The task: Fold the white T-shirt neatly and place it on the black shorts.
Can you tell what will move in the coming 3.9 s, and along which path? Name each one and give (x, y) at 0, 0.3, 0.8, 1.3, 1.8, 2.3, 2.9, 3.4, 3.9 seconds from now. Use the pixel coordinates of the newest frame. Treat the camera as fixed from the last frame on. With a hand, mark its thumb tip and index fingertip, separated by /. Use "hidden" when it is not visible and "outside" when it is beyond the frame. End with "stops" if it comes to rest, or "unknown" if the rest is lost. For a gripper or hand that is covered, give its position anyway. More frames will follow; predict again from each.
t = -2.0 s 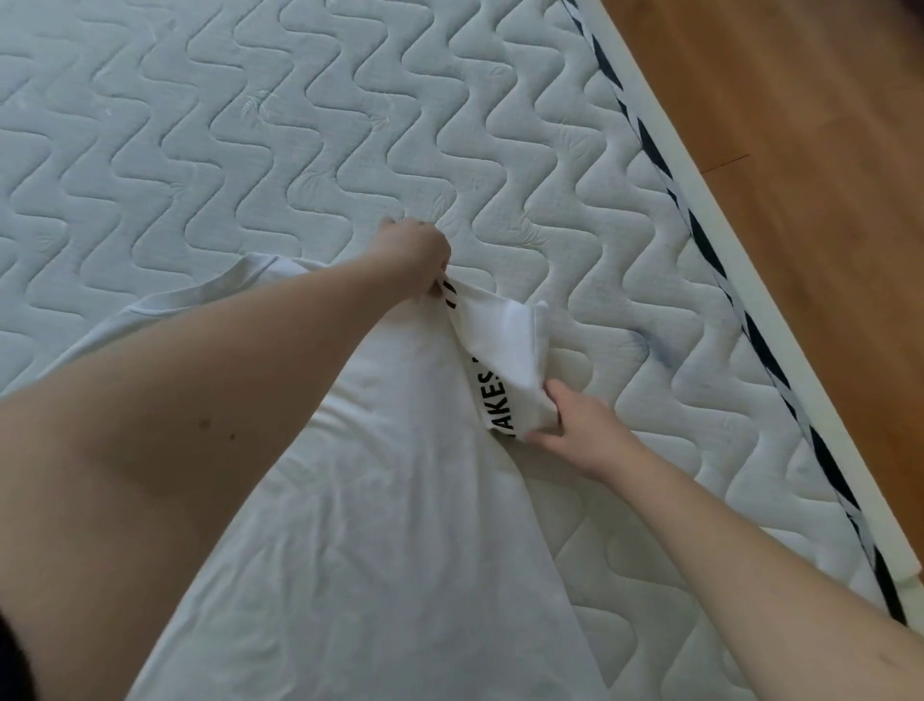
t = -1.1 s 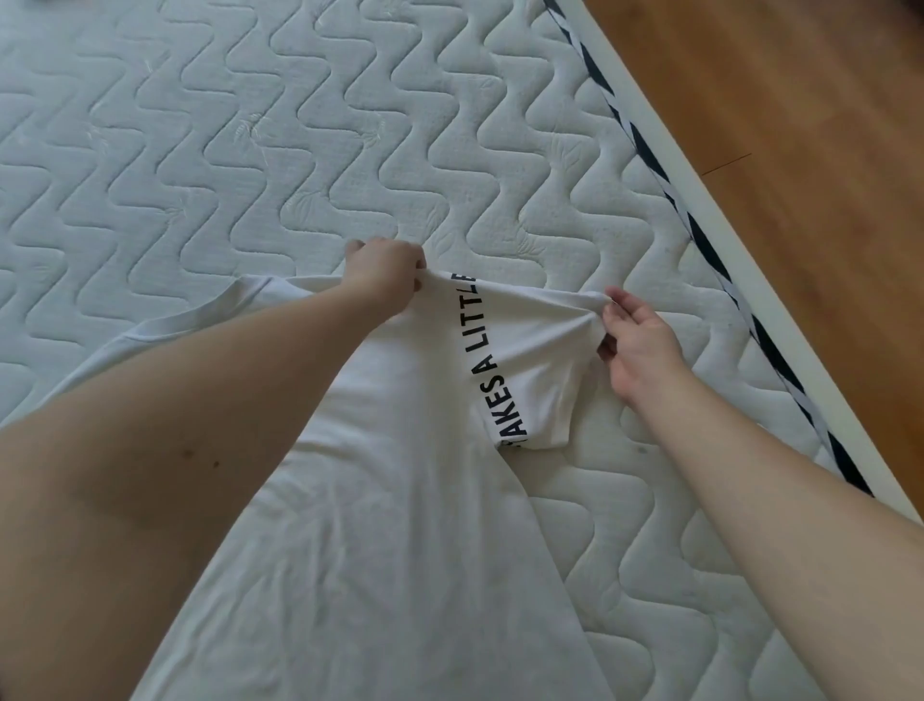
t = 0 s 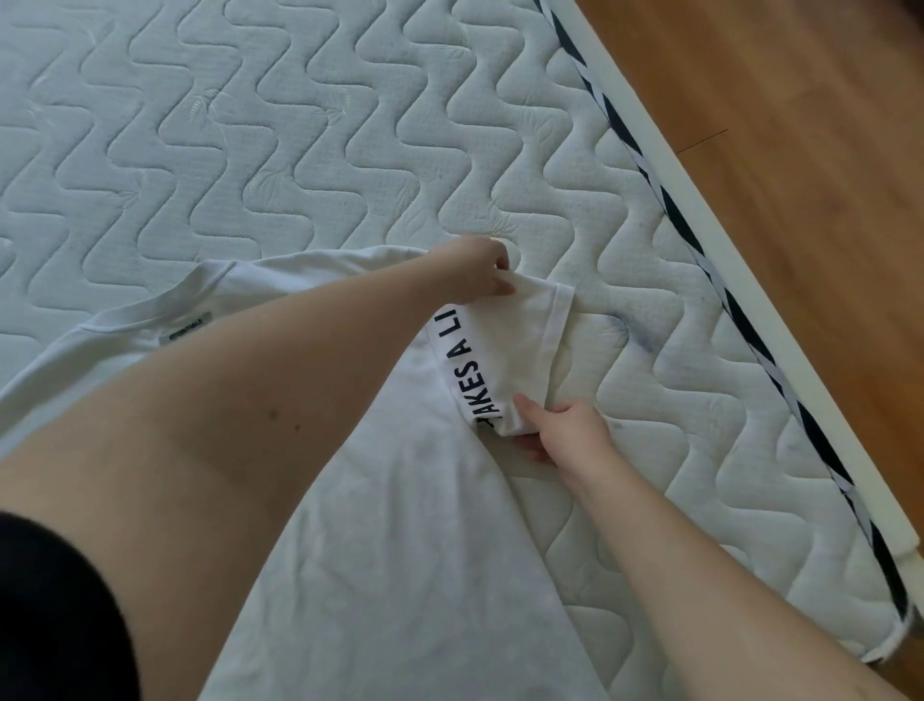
white T-shirt with black lettering: (318, 506) (330, 511) (273, 453) (267, 501) (258, 507) (263, 504) (287, 481) (314, 516) (284, 557)
left hand: (509, 282)/(497, 272) (528, 266)/(519, 272) (459, 338)/(473, 325) (496, 464)/(462, 441) (448, 462)/(449, 438) (455, 447)/(492, 415) (500, 520)/(512, 507) (546, 586)/(549, 579) (517, 482)/(507, 481)
right hand: (511, 394)/(526, 418) (512, 396)/(507, 403) (488, 402)/(495, 411) (532, 395)/(541, 383) (541, 370)/(552, 365) (474, 496)/(480, 475) (548, 670)/(565, 663) outside (572, 535)/(580, 531)

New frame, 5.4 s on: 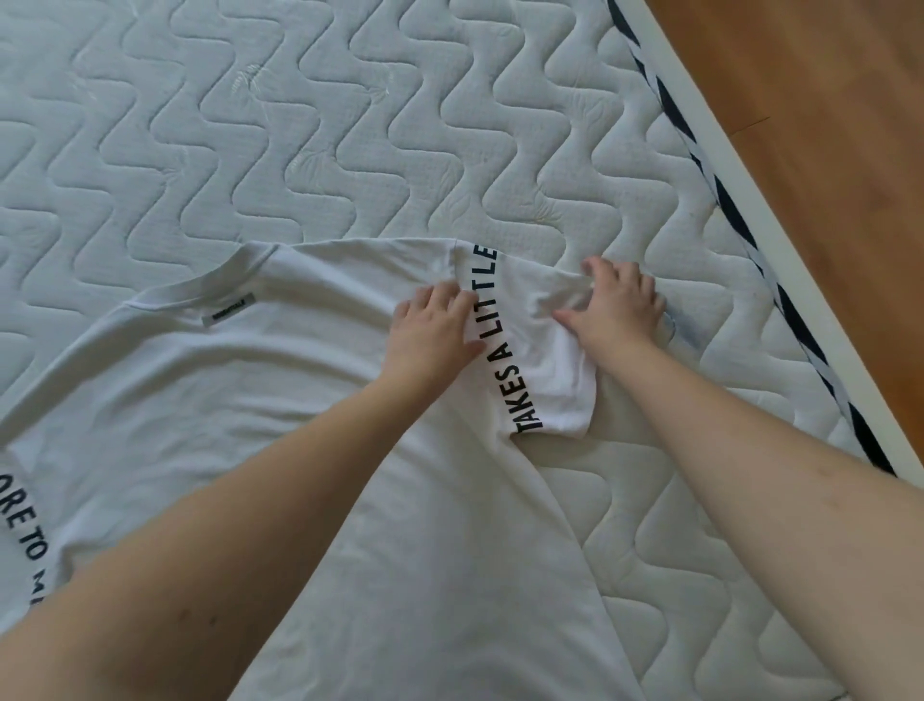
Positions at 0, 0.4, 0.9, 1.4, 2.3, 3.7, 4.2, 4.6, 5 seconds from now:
white T-shirt with black lettering: (296, 412) (358, 470) (328, 469) (306, 472) (322, 457) (316, 480) (298, 482) (250, 475) (218, 489)
left hand: (483, 337)/(471, 295) (455, 296)/(451, 249) (379, 282)/(362, 261) (291, 263)/(277, 254) (375, 226)/(373, 231) (372, 294)/(354, 248) (380, 313)/(367, 242) (329, 240)/(341, 223) (311, 296)/(320, 293)
right hand: (555, 306)/(587, 271) (552, 323)/(566, 321) (559, 306)/(555, 322) (574, 293)/(573, 302) (585, 294)/(581, 297) (550, 292)/(523, 288) (327, 371)/(330, 347) (255, 398)/(252, 364) (226, 406)/(223, 359)

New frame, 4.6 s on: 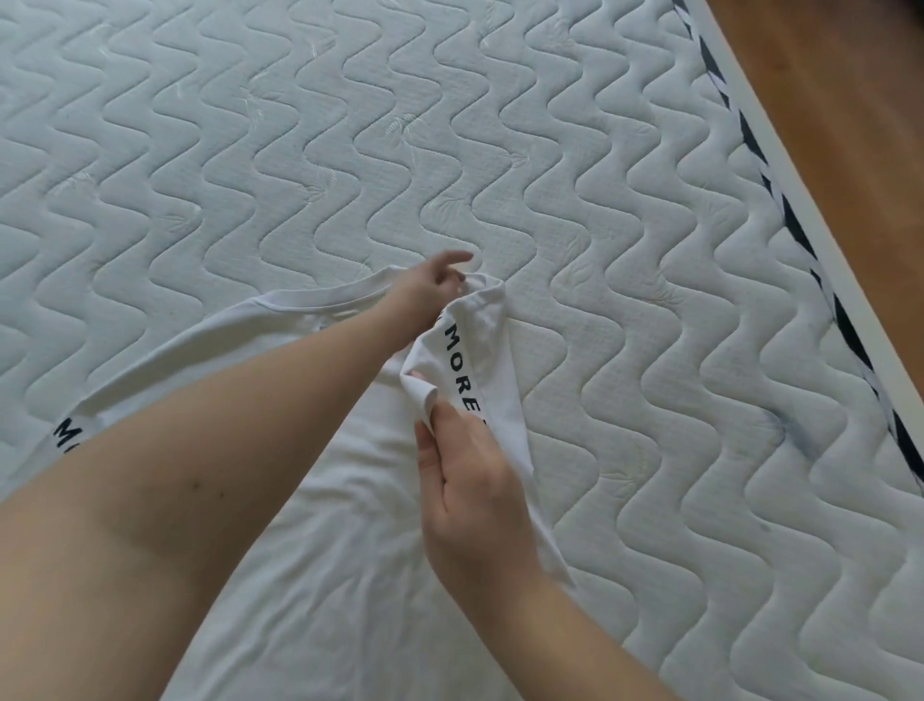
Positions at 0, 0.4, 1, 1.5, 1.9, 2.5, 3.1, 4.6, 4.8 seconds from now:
white T-shirt with black lettering: (361, 499) (321, 506) (320, 544) (338, 578) (338, 599) (357, 615) (356, 668) (324, 667) (327, 655)
left hand: (459, 280)/(471, 267) (428, 329)/(434, 327) (460, 449)/(453, 472) (547, 581)/(535, 577) outside/(569, 692) outside outside outside outside
right hand: (429, 426)/(419, 390) (378, 425)/(378, 378) (497, 604)/(514, 548) outside/(582, 624) outside outside outside outside outside

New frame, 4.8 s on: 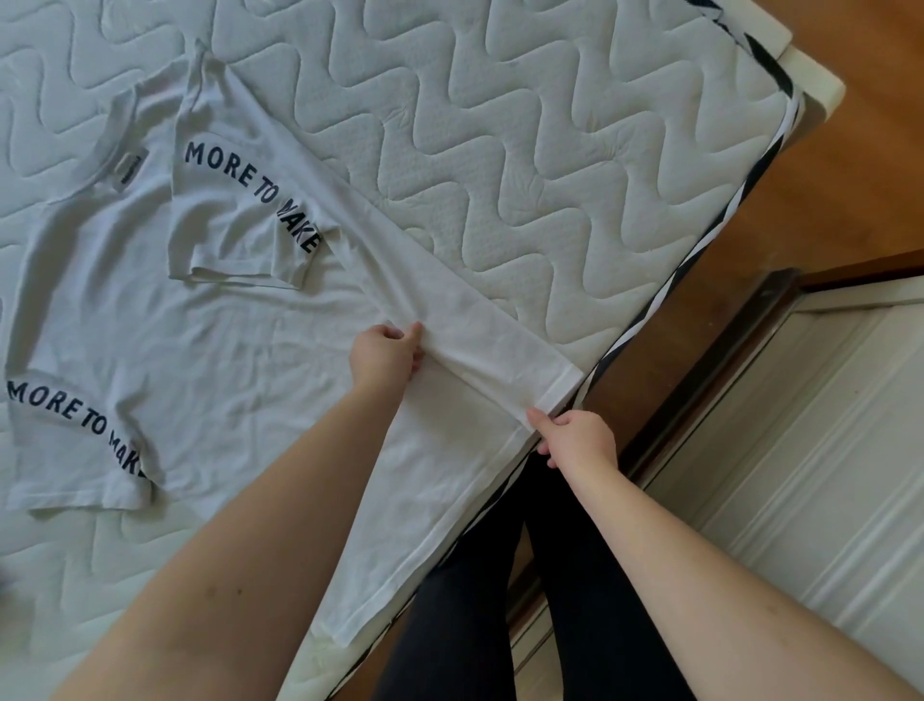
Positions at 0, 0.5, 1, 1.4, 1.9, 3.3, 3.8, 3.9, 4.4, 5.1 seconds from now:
white T-shirt with black lettering: (271, 347) (249, 369) (267, 345) (260, 345) (255, 326) (266, 334) (272, 340) (271, 336) (253, 331) (257, 343)
left hand: (413, 324)/(408, 342) (297, 288)/(302, 301) (206, 251)/(208, 257) (179, 266)/(176, 272) (202, 109)/(174, 97) (178, 198)/(173, 209) (125, 215)/(104, 213) (150, 208)/(137, 210) (353, 268)/(362, 278) (493, 384)/(487, 384)
right hand: (533, 405)/(541, 434) (438, 336)/(439, 343) (360, 259)/(363, 240) (339, 225)/(334, 208) (320, 190)/(329, 168) (328, 195)/(343, 187) (331, 195)/(346, 178) (333, 198)/(345, 174) (408, 266)/(433, 267) (526, 362)/(548, 362)

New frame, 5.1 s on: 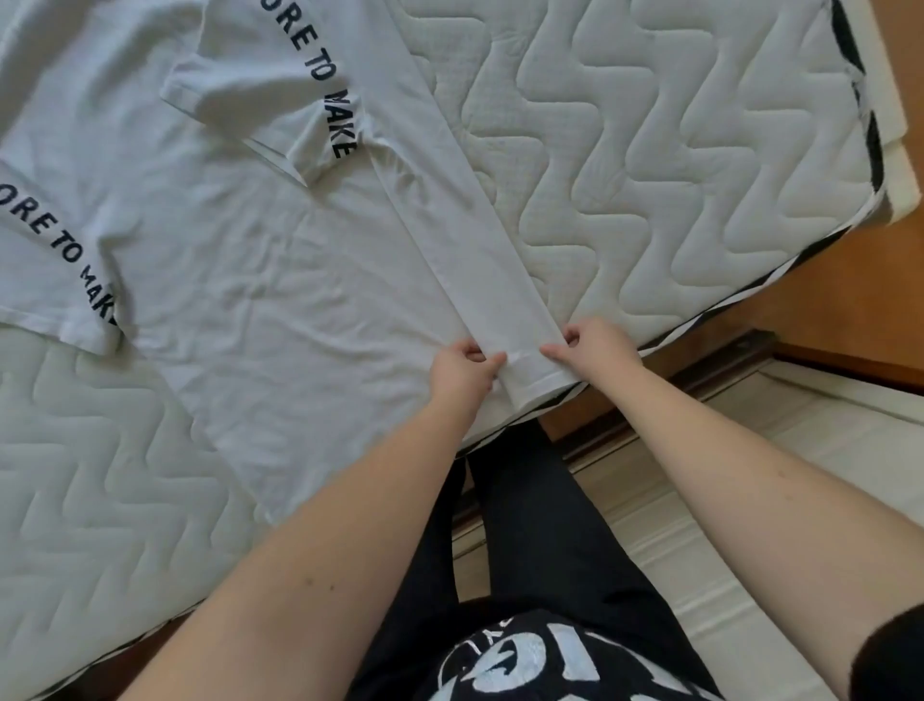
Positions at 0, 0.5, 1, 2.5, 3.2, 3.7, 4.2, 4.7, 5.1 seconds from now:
white T-shirt with black lettering: (282, 231) (283, 238) (276, 244) (245, 241) (97, 211) (218, 210) (262, 215) (274, 203) (290, 202)
left hand: (501, 355)/(495, 353) (504, 392)/(503, 410) (334, 278)/(347, 287) outside outside outside/(19, 137) (55, 106)/(41, 97) (51, 63)/(35, 66) (48, 63)/(37, 68)
right hand: (538, 346)/(558, 353) (556, 354)/(587, 353) (436, 218)/(433, 212) (13, 96)/outside (12, 66)/(26, 88) (117, 133)/(105, 143) (170, 157)/(148, 160) (191, 126)/(194, 118) (198, 69)/(217, 78)

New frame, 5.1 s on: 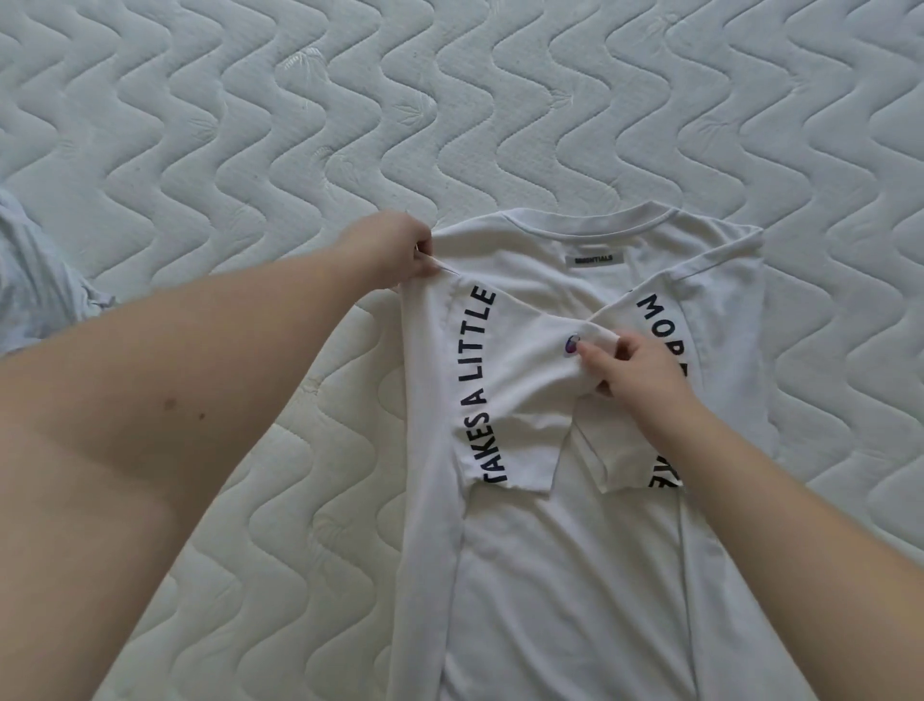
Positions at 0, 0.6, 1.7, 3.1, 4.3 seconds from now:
white T-shirt with black lettering: (575, 484) (583, 488) (587, 490) stops
left hand: (433, 263)/(420, 260) (445, 267)/(430, 268) (442, 248)/(439, 247) (461, 256)/(451, 240) (458, 254)/(438, 229)
right hand: (572, 345)/(575, 351) (589, 357)/(593, 368) (585, 415)/(595, 424) (572, 454)/(575, 463) (591, 451)/(603, 489)

